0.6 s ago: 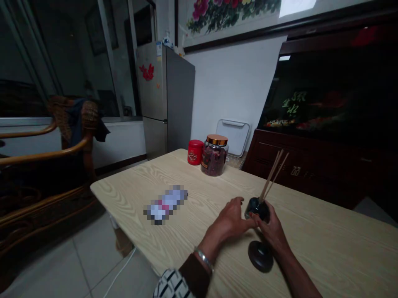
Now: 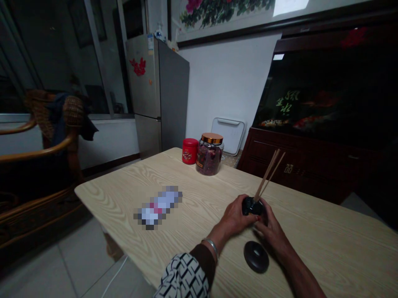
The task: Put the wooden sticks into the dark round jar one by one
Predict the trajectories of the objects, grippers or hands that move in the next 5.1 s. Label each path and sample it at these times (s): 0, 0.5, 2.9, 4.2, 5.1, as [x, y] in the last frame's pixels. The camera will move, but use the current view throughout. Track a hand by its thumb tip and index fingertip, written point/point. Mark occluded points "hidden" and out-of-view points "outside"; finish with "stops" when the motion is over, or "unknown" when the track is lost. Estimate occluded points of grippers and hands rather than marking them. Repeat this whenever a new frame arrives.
dark round lid: [256, 257] [256, 257] [256, 257] [262, 189] [259, 197]
bunch of wooden sticks: [268, 176] [268, 176] hidden hidden [287, 247]
right hand: [255, 218]/[259, 197] [269, 193]/[266, 186] unknown

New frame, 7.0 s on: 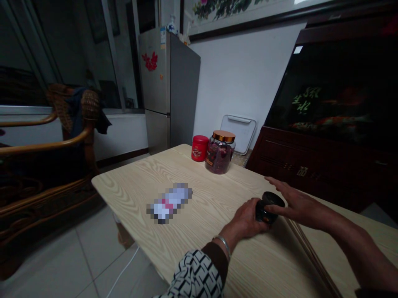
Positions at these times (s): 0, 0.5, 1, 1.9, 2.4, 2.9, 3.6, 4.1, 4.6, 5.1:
left hand: [273, 230]/[265, 204] [273, 230]/[265, 203] [273, 230]/[265, 204] [273, 231]/[265, 203] [273, 230]/[267, 203] [269, 231]/[263, 202] [311, 129]/[292, 175] [281, 171]/[269, 203] [278, 232]/[264, 205] [276, 228]/[269, 205]
right hand: [267, 203]/[265, 179] [266, 196]/[267, 177] [270, 206]/[263, 187] [301, 200]/[295, 197] [288, 216]/[285, 204] [284, 217]/[288, 203] outside outside/[391, 246] [268, 205]/[277, 199] [271, 203]/[267, 184]

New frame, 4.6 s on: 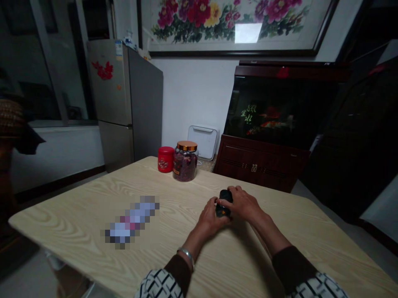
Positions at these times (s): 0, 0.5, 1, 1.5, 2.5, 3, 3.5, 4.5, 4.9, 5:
dark round lid: [226, 196] [226, 195] [226, 194] [227, 194] [227, 258] stops
thin wooden stick: hidden hidden hidden hidden hidden hidden [259, 233] [256, 188] [251, 173] [250, 172]
right hand: [220, 198]/[228, 193] [220, 196]/[220, 182] [221, 199]/[224, 189] [225, 200]/[222, 191] [248, 234]/[250, 232] [255, 227]/[259, 230] [256, 227]/[259, 230] [254, 190]/[255, 187] [245, 178]/[247, 175] [243, 178]/[245, 176]

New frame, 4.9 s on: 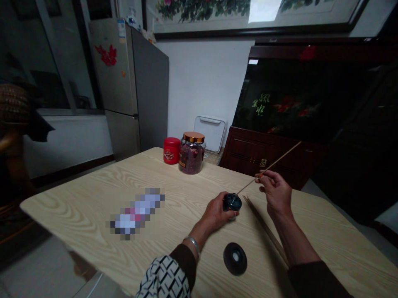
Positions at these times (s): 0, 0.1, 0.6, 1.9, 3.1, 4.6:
thin wooden stick: [267, 169] [266, 169] [251, 177] [255, 184] stops
thin wooden stick: hidden hidden hidden hidden [282, 222] [249, 185]
left hand: [238, 215]/[232, 197] [238, 215]/[232, 197] [238, 215]/[232, 195] [242, 230]/[237, 206] [243, 234]/[237, 208] [243, 234]/[236, 209]
right hand: [260, 175]/[262, 172] [258, 175]/[259, 172] [243, 186]/[243, 184] [267, 228]/[268, 231] [284, 212]/[281, 211] [246, 197]/[245, 196]

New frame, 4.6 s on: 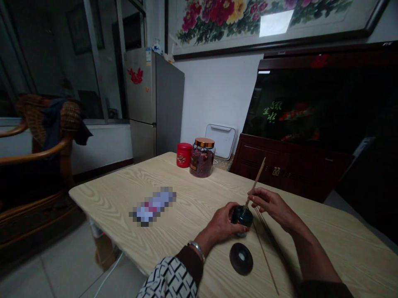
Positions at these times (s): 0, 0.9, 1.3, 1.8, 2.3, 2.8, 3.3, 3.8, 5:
thin wooden stick: hidden hidden [258, 222] [280, 192] [276, 173] [247, 180] [248, 181] hidden hidden
right hand: [252, 196]/[251, 197] [255, 232]/[256, 229] [255, 217]/[258, 220] [280, 187]/[280, 183] [266, 183]/[272, 179] [248, 195]/[249, 195] [247, 195]/[244, 194] [252, 195]/[253, 198] [264, 215]/[267, 216]

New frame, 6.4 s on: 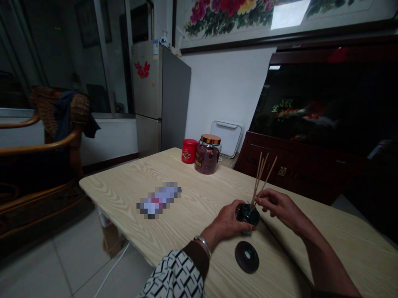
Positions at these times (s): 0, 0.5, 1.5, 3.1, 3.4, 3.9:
thin wooden stick: hidden hidden [285, 201] [261, 180] hidden hidden
thin wooden stick: hidden hidden [285, 251] [285, 251] [283, 241] [279, 226]
right hand: [259, 199]/[258, 201] [274, 232]/[273, 230] [282, 198]/[285, 201] [272, 233]/[270, 230] unknown

